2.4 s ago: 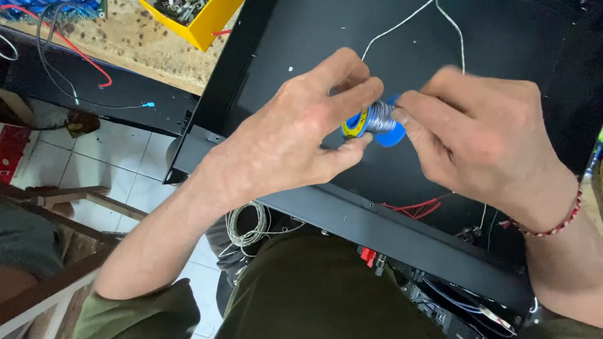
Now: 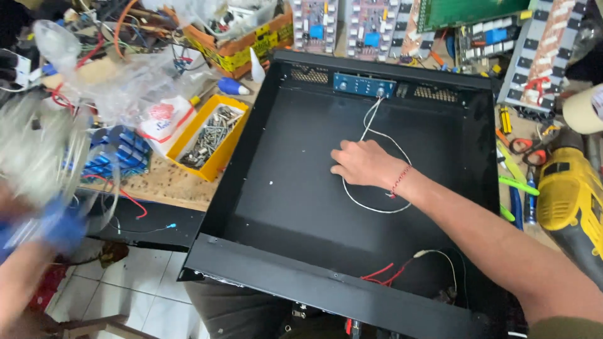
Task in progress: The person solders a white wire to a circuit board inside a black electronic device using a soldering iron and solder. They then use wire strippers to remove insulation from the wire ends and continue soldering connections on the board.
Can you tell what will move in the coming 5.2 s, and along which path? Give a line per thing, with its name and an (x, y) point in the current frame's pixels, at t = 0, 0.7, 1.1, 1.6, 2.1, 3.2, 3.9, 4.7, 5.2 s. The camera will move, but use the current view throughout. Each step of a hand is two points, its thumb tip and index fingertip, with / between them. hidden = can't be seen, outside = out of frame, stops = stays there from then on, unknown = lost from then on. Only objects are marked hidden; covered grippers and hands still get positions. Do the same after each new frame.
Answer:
blue spool of solder: (58, 226) (207, 148) (280, 230) (288, 254) (288, 289) (287, 336) (276, 288) (333, 321) (344, 328)
coil of white wire: (42, 155) (220, 122) (213, 127) (213, 127) (213, 127) hidden hidden hidden hidden
length of white wire: (407, 160) (434, 160) (434, 161) (422, 172) (422, 172) (422, 172) (354, 229) (342, 232) (352, 232)
left hand: (72, 205)/(56, 191) (201, 154)/(209, 147) (267, 235)/(283, 223) (281, 271)/(270, 259) (283, 298)/(280, 293) (287, 337)/(282, 333) (272, 291)/(272, 274) (345, 331)/(347, 321) (344, 327)/(350, 333)
right hand: (334, 166)/(347, 164) (359, 165)/(351, 138) (361, 153)/(364, 123) (396, 192)/(389, 175) (396, 202)/(410, 198) (372, 231)/(395, 236) (358, 300)/(358, 297) outside (349, 276)/(352, 284)

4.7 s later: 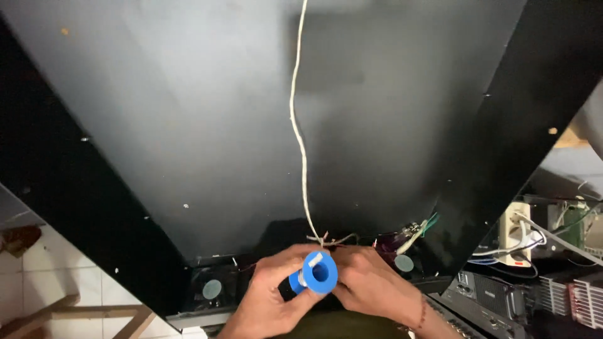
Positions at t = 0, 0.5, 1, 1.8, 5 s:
blue spool of solder: (311, 276) (329, 289) (354, 215) (374, 200) hidden
length of white wire: (302, 155) (313, 154) (351, 126) (344, 117) (336, 135)
left hand: (329, 286)/(330, 270) (328, 287)/(339, 293) (350, 217)/(368, 193) (365, 202)/(381, 174) unknown
right hand: (331, 277)/(340, 284) (323, 214)/(328, 224) (402, 171)/(388, 163) (419, 152)/(402, 159) outside

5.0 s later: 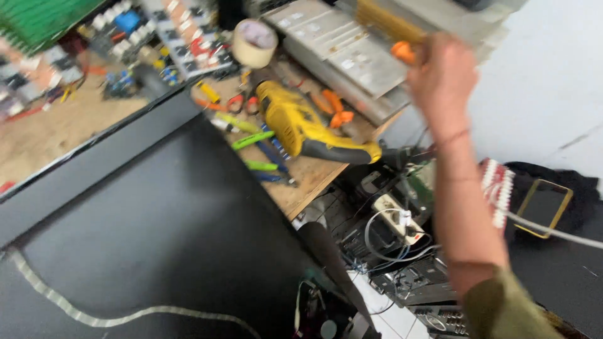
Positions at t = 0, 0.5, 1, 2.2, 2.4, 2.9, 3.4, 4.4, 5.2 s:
orange-handled soldering iron: (403, 52) (370, 122) (326, 214) outside outside outside outside outside outside

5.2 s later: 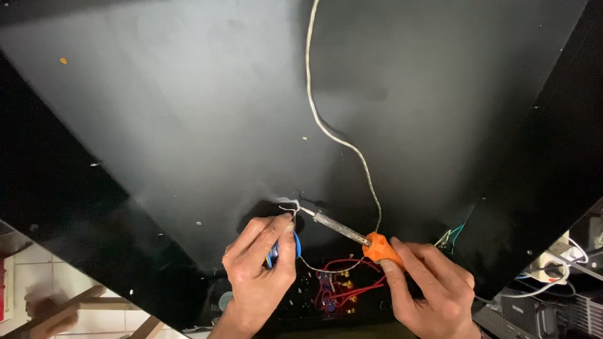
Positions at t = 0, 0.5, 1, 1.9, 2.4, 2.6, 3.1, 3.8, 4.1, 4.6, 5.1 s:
blue spool of solder: (284, 250) (283, 250) (284, 250) (285, 248) (271, 255) (266, 264) (297, 301) (268, 299) (276, 294) (291, 289) (277, 298)
orange-handled soldering iron: (373, 245) (373, 246) (373, 246) (372, 246) (379, 247) (372, 249) (368, 251) (312, 212) (345, 232) (339, 242) (362, 240)
left hand: (285, 224)/(293, 220) (282, 224)/(291, 224) (283, 224)/(291, 224) (282, 222)/(293, 222) (269, 227)/(276, 224) (274, 249)/(278, 233) (307, 285)/(320, 282) (271, 273)/(290, 264) (295, 294)/(290, 246) (307, 295)/(294, 229) (299, 297)/(304, 293)
right hand: (386, 256)/(393, 241) (385, 257)/(392, 244) (383, 257)/(392, 245) (383, 257)/(392, 247) (388, 255)/(400, 248) (381, 261)/(392, 252) (349, 277)/(355, 264) (292, 220)/(297, 233) (305, 253)/(302, 244) (303, 261)/(304, 251) (306, 275)/(313, 256)

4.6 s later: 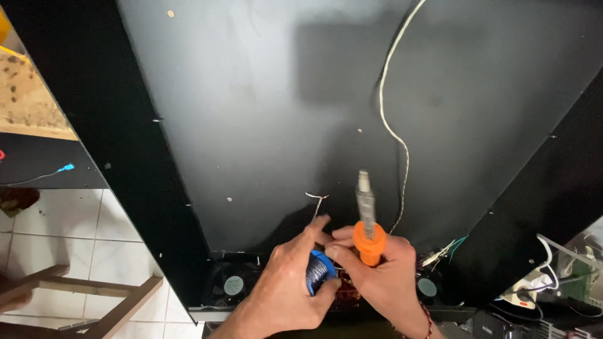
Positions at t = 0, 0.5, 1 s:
blue spool of solder: (320, 271) (311, 277) (299, 280)
orange-handled soldering iron: (368, 234) (394, 233) (408, 231)
left hand: (336, 279)/(328, 216) (332, 278)/(338, 274) (313, 287)/(330, 276)
right hand: (331, 248)/(334, 238) (336, 260)/(343, 244) (343, 257)/(353, 247)

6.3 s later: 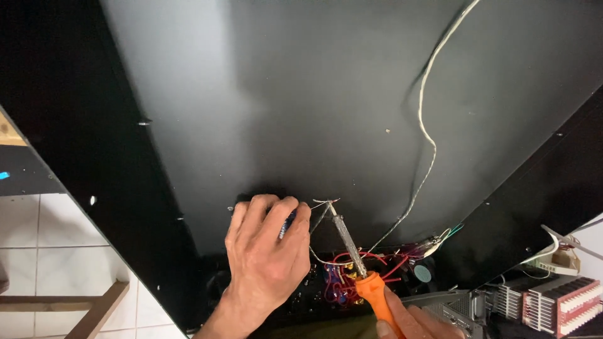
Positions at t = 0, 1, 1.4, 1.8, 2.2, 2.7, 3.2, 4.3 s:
blue spool of solder: (286, 224) (290, 224) (289, 225) (272, 227) (266, 250) (294, 239) (295, 230) (300, 228)
orange-handled soldering iron: hidden (366, 280) (365, 279) (386, 292) (411, 305) (369, 284) (363, 279) (360, 279)
left hand: (294, 206)/(301, 216) (303, 207)/(304, 218) (304, 203)/(305, 217) (285, 211)/(297, 221) (274, 229)/(289, 230) (301, 220)/(315, 224) (298, 217)/(315, 225) (304, 211)/(319, 215)

